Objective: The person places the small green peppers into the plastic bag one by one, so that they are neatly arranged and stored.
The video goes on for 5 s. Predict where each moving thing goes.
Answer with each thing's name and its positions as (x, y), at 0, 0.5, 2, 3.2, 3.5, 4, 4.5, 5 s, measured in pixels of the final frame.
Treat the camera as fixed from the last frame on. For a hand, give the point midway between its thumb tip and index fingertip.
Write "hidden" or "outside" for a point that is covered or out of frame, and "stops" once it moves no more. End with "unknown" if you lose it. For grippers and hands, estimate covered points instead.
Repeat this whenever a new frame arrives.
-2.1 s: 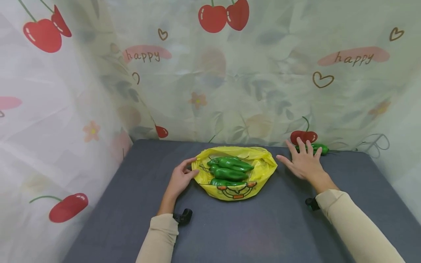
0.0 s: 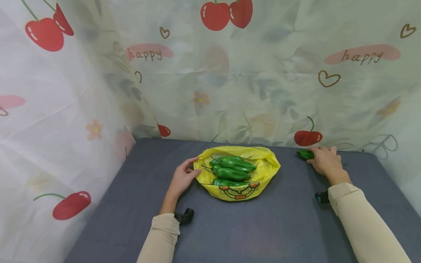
small green pepper: (310, 155) (307, 158) (291, 155) (255, 159) (248, 163) (236, 168) (231, 175) (230, 178)
right hand: (304, 153) (300, 156) (284, 154) (252, 159) (246, 164) (234, 170) (230, 176) (228, 178)

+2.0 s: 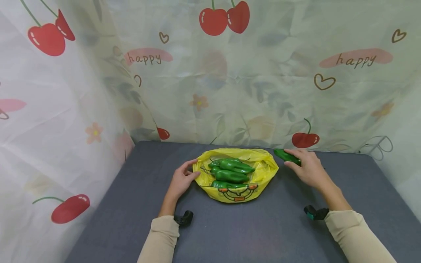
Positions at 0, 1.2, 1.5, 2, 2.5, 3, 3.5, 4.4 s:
small green pepper: (288, 156) (253, 160) (246, 164) (235, 170) (230, 177) (229, 180) (228, 185) (233, 185)
right hand: (282, 156) (250, 161) (244, 166) (233, 171) (229, 177) (227, 180) (226, 179) (235, 168)

